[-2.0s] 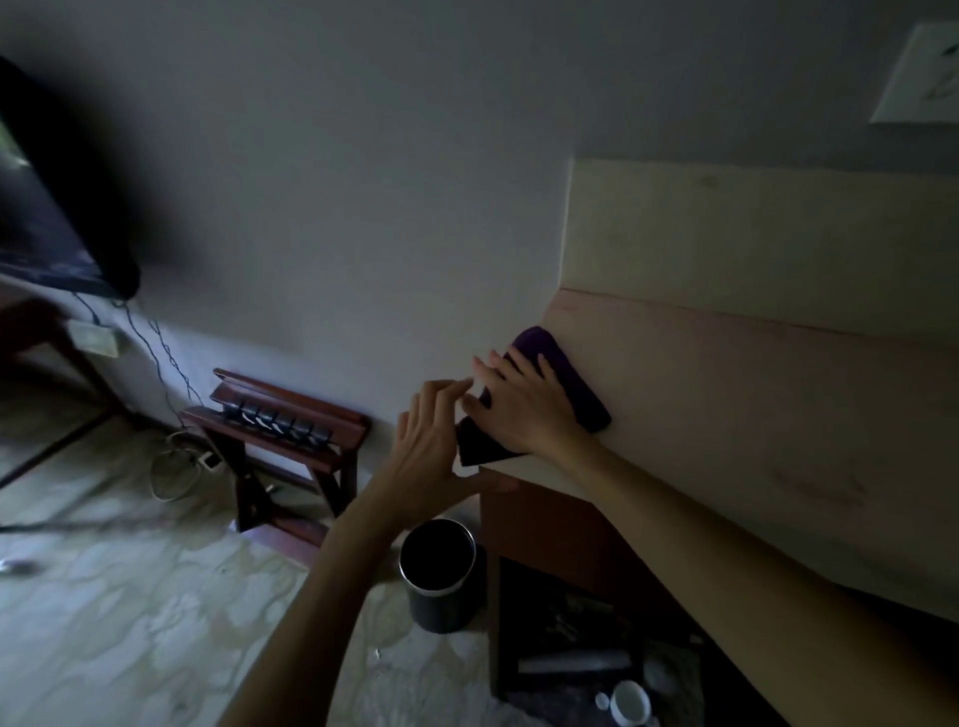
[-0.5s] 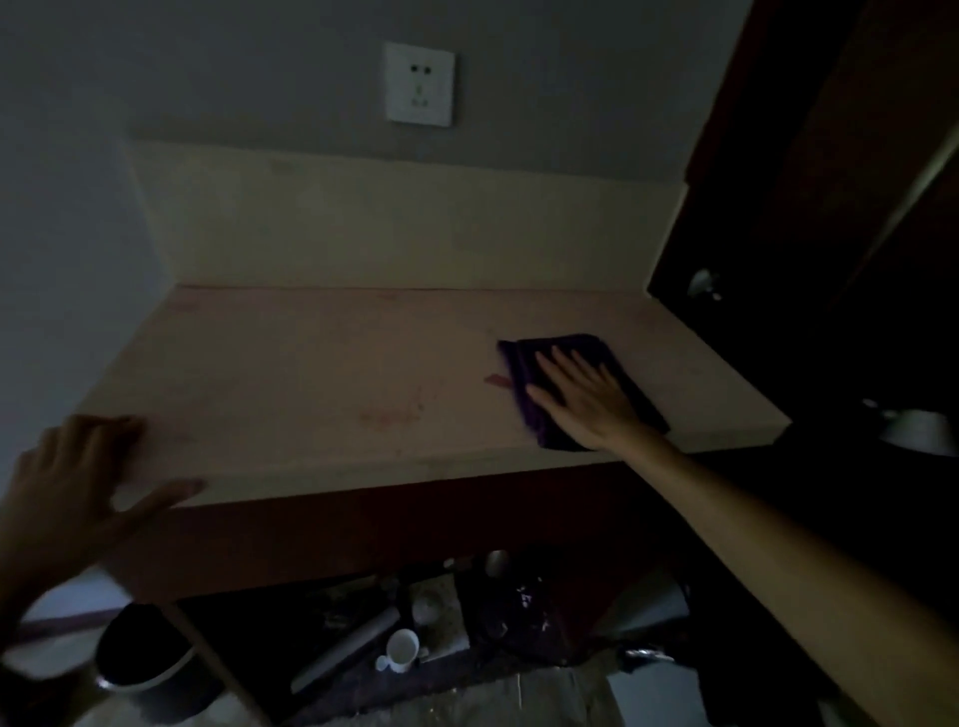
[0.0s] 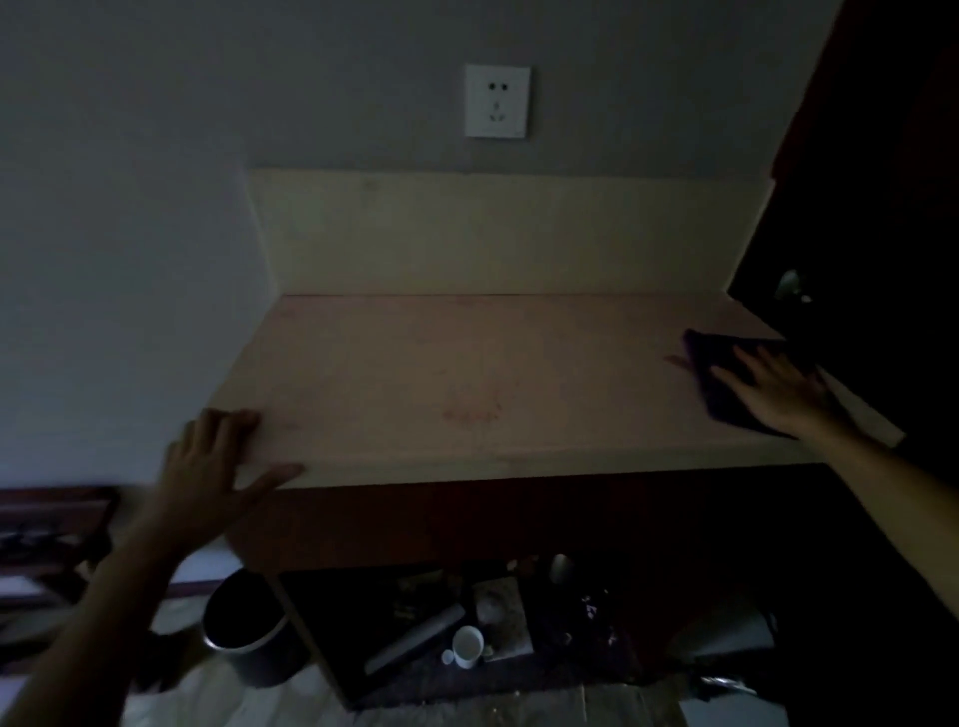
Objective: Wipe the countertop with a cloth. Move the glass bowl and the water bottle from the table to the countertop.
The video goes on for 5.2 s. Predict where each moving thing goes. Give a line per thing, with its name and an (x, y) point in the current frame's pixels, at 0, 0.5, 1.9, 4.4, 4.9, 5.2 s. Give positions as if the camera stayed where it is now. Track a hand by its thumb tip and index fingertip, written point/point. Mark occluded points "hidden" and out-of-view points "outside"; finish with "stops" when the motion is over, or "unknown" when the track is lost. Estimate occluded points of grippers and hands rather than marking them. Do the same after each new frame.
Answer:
purple cloth: (754, 384) (747, 387) (633, 364) hidden hidden hidden
left hand: (302, 457)/(250, 429) (302, 457)/(250, 428) (547, 402)/(509, 400) outside unknown
right hand: (712, 367)/(736, 348) (692, 372)/(730, 354) (601, 355)/(609, 329) outside outside outside

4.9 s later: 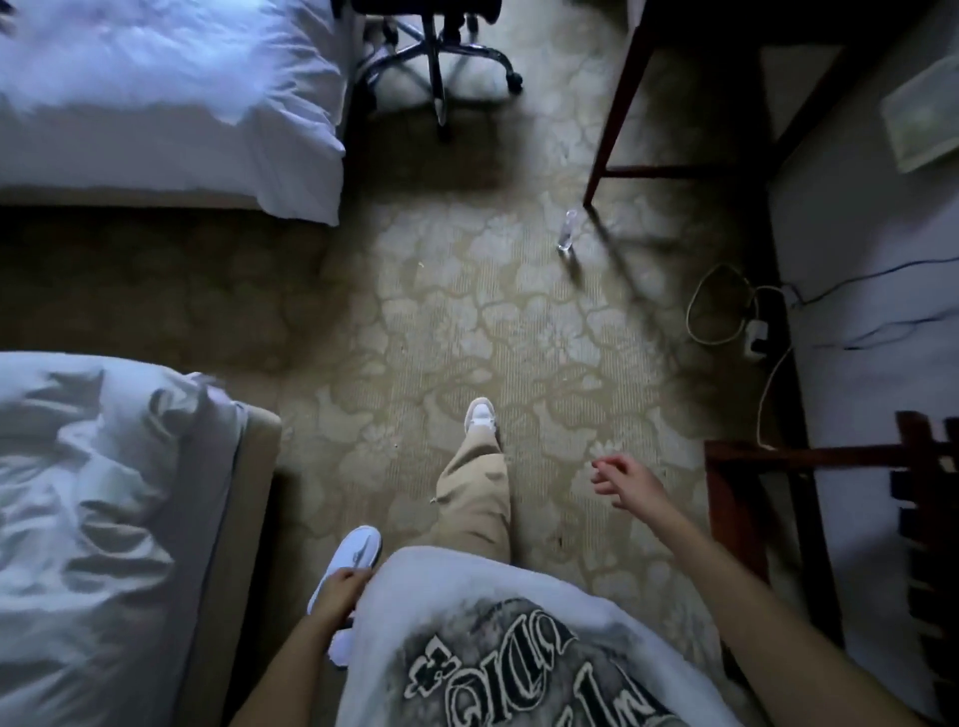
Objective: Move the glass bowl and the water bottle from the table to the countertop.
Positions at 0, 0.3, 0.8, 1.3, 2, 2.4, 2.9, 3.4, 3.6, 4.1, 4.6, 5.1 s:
glass bowl: hidden outside outside outside outside outside outside (573, 150) (546, 252) (567, 688) outside hidden
white-capped clear bottle: hidden outside outside outside outside outside outside (467, 172) (439, 264) (374, 722) outside hidden
left hand: (374, 579)/(376, 595) (405, 297)/(405, 303) (433, 140)/(438, 136) outside outside outside outside (607, 140)/(587, 130) (584, 245)/(563, 238) (633, 726)/(609, 717) outside unknown
right hand: (601, 464)/(594, 468) (649, 390)/(642, 405) (613, 95)/(609, 102) outside outside outside outside (491, 137)/(462, 180) (471, 231)/(436, 277) (433, 709)/outside outside unknown

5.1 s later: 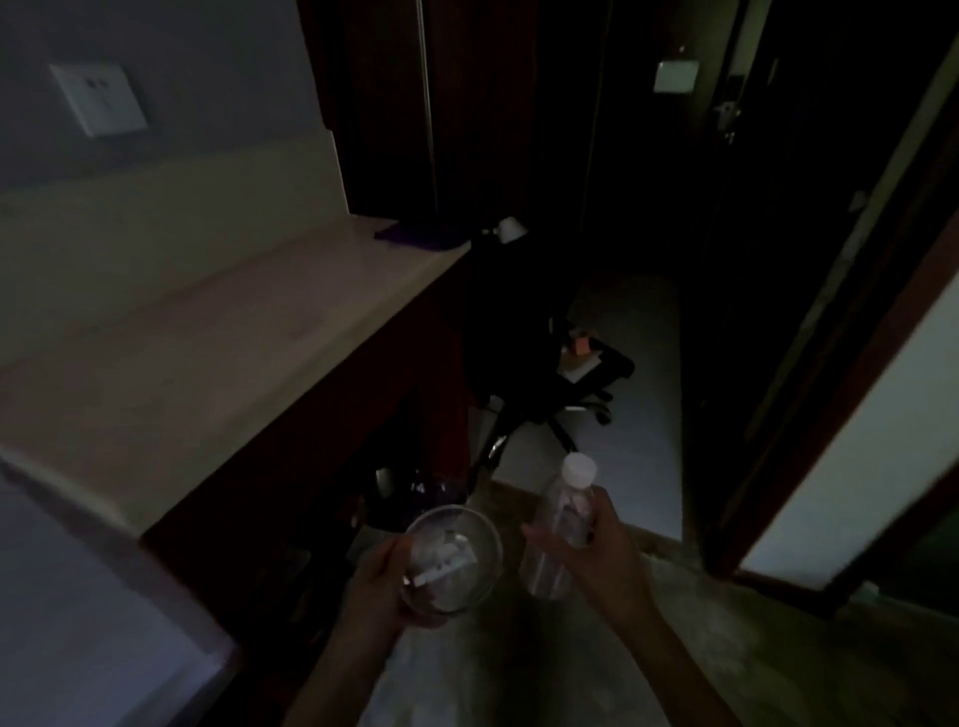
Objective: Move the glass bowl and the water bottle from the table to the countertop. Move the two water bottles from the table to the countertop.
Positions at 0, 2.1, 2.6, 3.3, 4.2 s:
glass bowl: (450, 561) (293, 230) (294, 229) hidden hidden
white-capped clear bottle: (557, 528) (335, 178) (351, 164) hidden hidden
left hand: (414, 547)/(428, 553) (261, 236)/(279, 244) (263, 233)/(261, 245) (617, 534)/(609, 530) outside
right hand: (527, 538)/(557, 501) (330, 195)/(339, 178) (360, 178)/(365, 178) (541, 435)/(537, 431) (411, 711)/(414, 703)

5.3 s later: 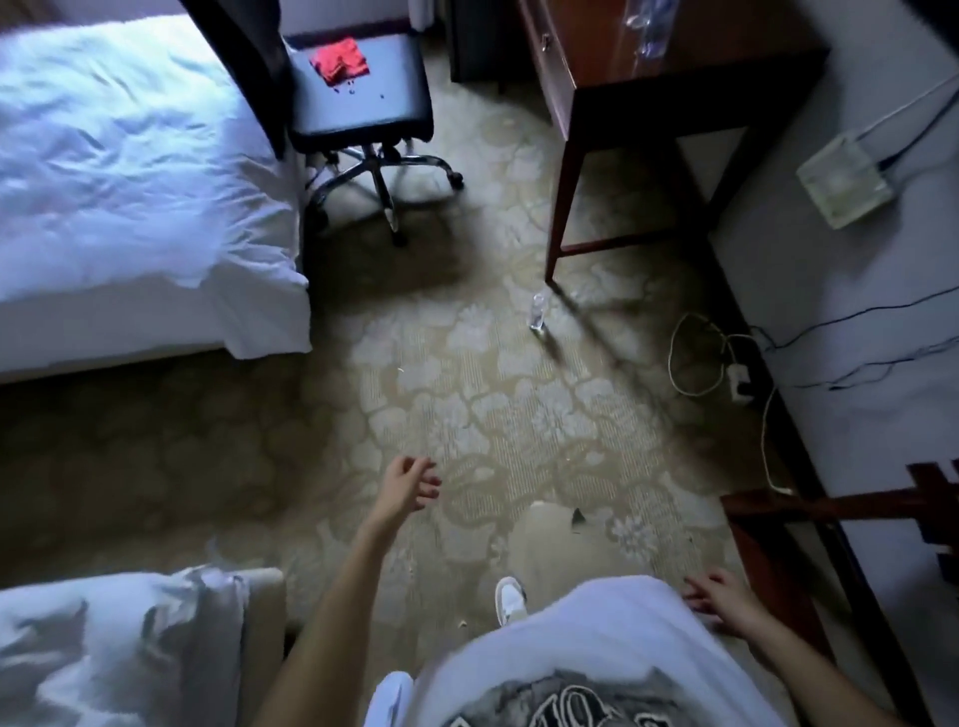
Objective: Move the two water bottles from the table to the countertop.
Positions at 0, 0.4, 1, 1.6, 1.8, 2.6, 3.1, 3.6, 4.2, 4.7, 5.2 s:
white-capped clear bottle: (637, 12) (637, 12) (637, 12) (637, 12) (645, 6) (622, 82) (545, 219) (539, 428) outside outside hidden
blue-capped water bottle: (656, 27) (656, 27) (656, 27) (656, 27) (668, 18) (560, 131) (445, 247) (403, 421) outside outside hidden
left hand: (426, 462)/(434, 472) (364, 359)/(369, 367) (419, 99)/(419, 105) outside outside (633, 5)/(644, 32) (532, 140)/(565, 177) (524, 403)/(558, 419) outside outside unknown
right hand: (689, 587)/(690, 600) (551, 296)/(554, 295) (547, 158)/(552, 174) outside outside (574, 87)/(571, 97) (472, 199)/(448, 231) (434, 381)/(400, 434) outside outside unknown

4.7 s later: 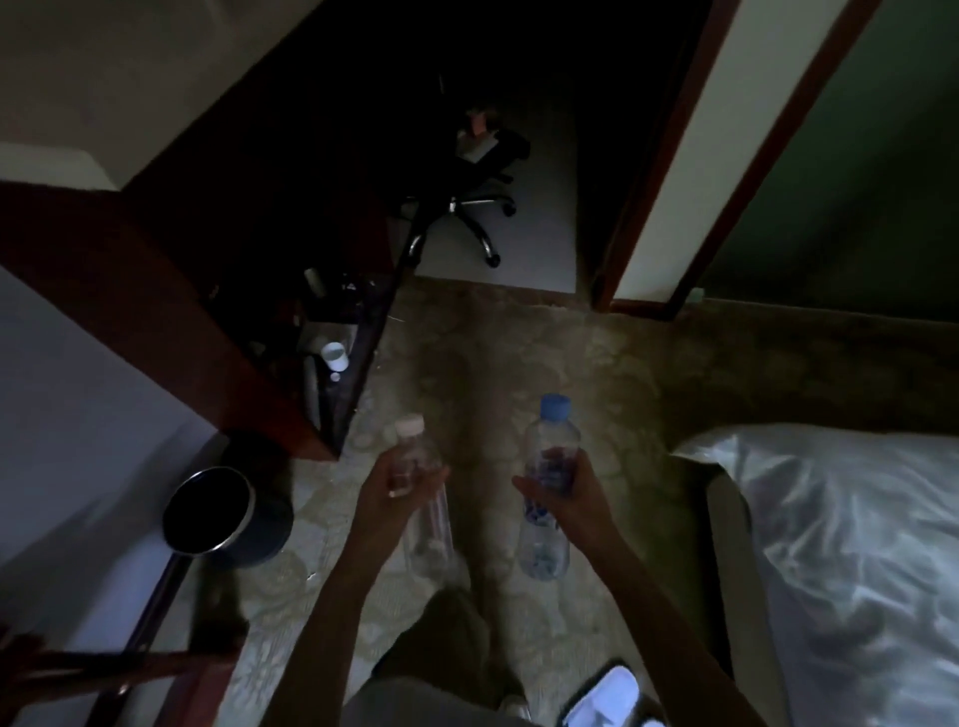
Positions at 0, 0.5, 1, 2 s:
white-capped clear bottle: (423, 502) (405, 219) (345, 36) outside
blue-capped water bottle: (548, 489) (497, 205) (408, 5) outside
left hand: (444, 473)/(424, 447) (419, 164)/(400, 181) outside outside
right hand: (515, 486)/(543, 462) (479, 185)/(491, 175) outside outside

